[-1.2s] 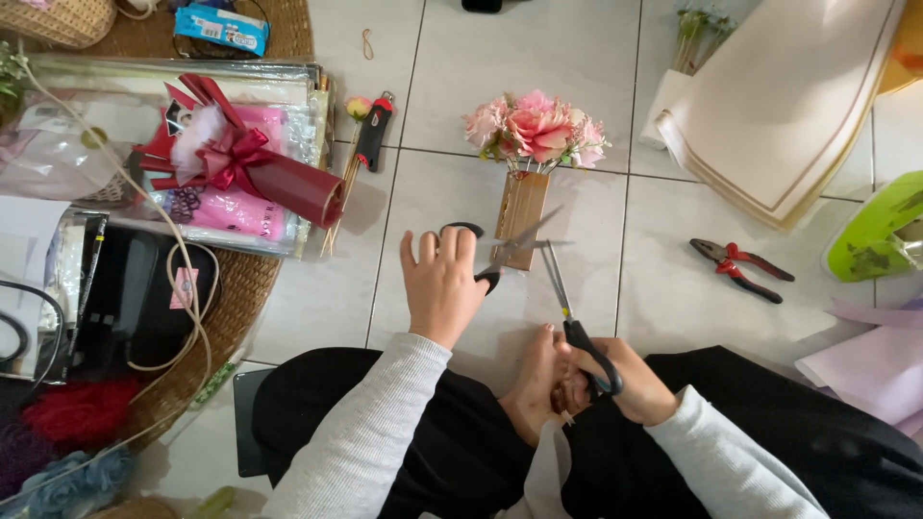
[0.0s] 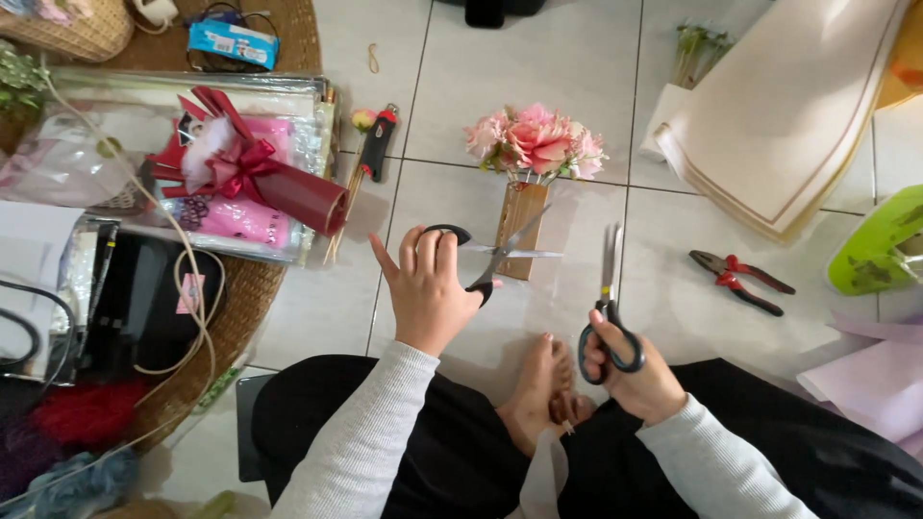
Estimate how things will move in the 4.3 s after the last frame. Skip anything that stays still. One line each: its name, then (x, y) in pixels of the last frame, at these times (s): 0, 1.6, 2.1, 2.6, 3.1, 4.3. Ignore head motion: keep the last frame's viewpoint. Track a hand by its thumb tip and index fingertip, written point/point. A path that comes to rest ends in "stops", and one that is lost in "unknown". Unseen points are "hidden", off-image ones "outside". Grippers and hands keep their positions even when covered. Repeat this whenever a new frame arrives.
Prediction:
large black-handled scissors: (498, 252) (506, 304) (484, 286) (503, 297) (495, 312) (497, 310)
dark-handled scissors with yellow mark: (606, 298) hidden hidden (560, 322) (549, 337) (546, 339)
left hand: (459, 274)/(454, 237) (518, 327)/(508, 333) (498, 289)/(501, 316) (503, 304)/(496, 340) (514, 339)/(482, 348) (520, 341)/(490, 352)

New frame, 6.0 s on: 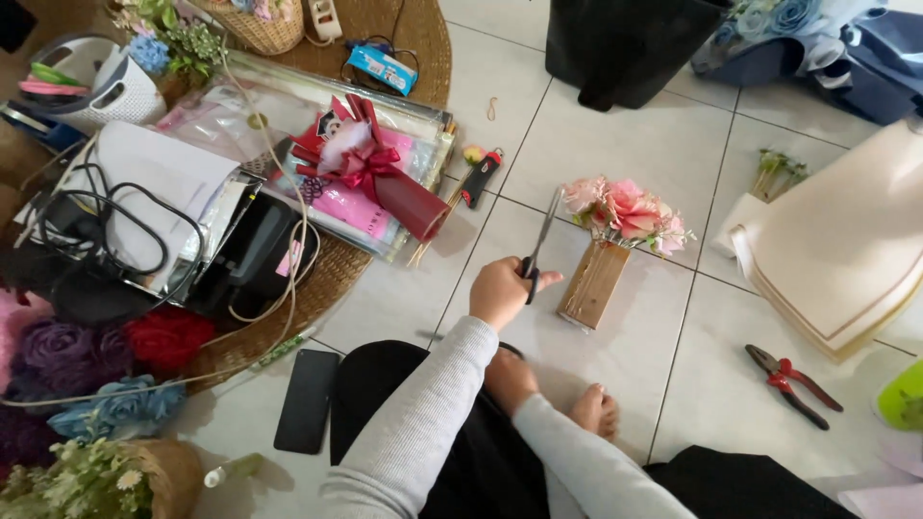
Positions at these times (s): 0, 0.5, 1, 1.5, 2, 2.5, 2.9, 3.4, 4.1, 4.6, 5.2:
large black-handled scissors: (535, 257) (540, 255) (660, 361) (659, 365) (626, 310) (588, 284) (605, 286) (646, 337) (779, 411) (787, 374) (816, 351)
dark-handled scissors with yellow mark: (519, 353) (425, 334) (425, 334) (425, 334) (425, 334) (425, 334) (425, 334) (425, 334) (425, 334) (425, 334) hidden
white foam block with flower stems: (741, 221) (741, 221) (741, 221) (741, 221) (741, 221) (741, 221) (733, 197) (498, 155) (478, 176) stops
left hand: (563, 278)/(528, 291) (557, 280)/(529, 285) (626, 358)/(619, 359) (634, 371)/(625, 373) (629, 337)/(624, 335) (604, 299)/(608, 301) (624, 305)/(630, 304) (618, 420)/(622, 393) (732, 438)/(728, 407) (745, 311)/(727, 285) (735, 222)/(742, 218)
right hand: (505, 361)/(504, 361) (539, 322)/(539, 294) (645, 346)/(627, 332) (637, 342)/(615, 351) (650, 362)/(676, 316) (686, 277)/(720, 278) (713, 214)/(712, 232) (500, 192)/(529, 175) (743, 377)/(704, 373) (773, 372)/(779, 353) (803, 347)/(794, 332)

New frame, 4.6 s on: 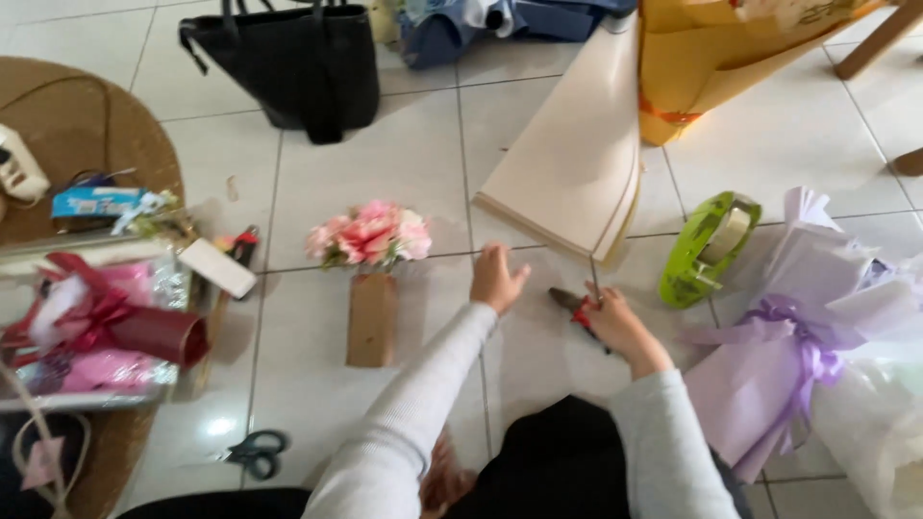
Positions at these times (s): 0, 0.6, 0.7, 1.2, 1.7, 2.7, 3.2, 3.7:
large black-handled scissors: (598, 300) (593, 275) (596, 275) (607, 274) (637, 261) (635, 279) (604, 272) (598, 269)
lilac wrapped bouquet: (786, 329) (786, 329) (786, 329) (786, 329) (786, 329) (786, 329) (787, 324) (760, 258)
left hand: (526, 268)/(506, 250) (503, 183)/(508, 176) (496, 176)/(500, 158) (470, 231)/(470, 231) (655, 282)/(666, 277) outside (876, 392)/outside (773, 314)/(786, 281)
right hand: (585, 305)/(587, 283) (578, 278)/(573, 266) (580, 277)/(573, 266) (589, 274)/(582, 266) (624, 276)/(616, 271) (614, 268)/(596, 258) (605, 280)/(600, 270) (594, 273)/(582, 264)

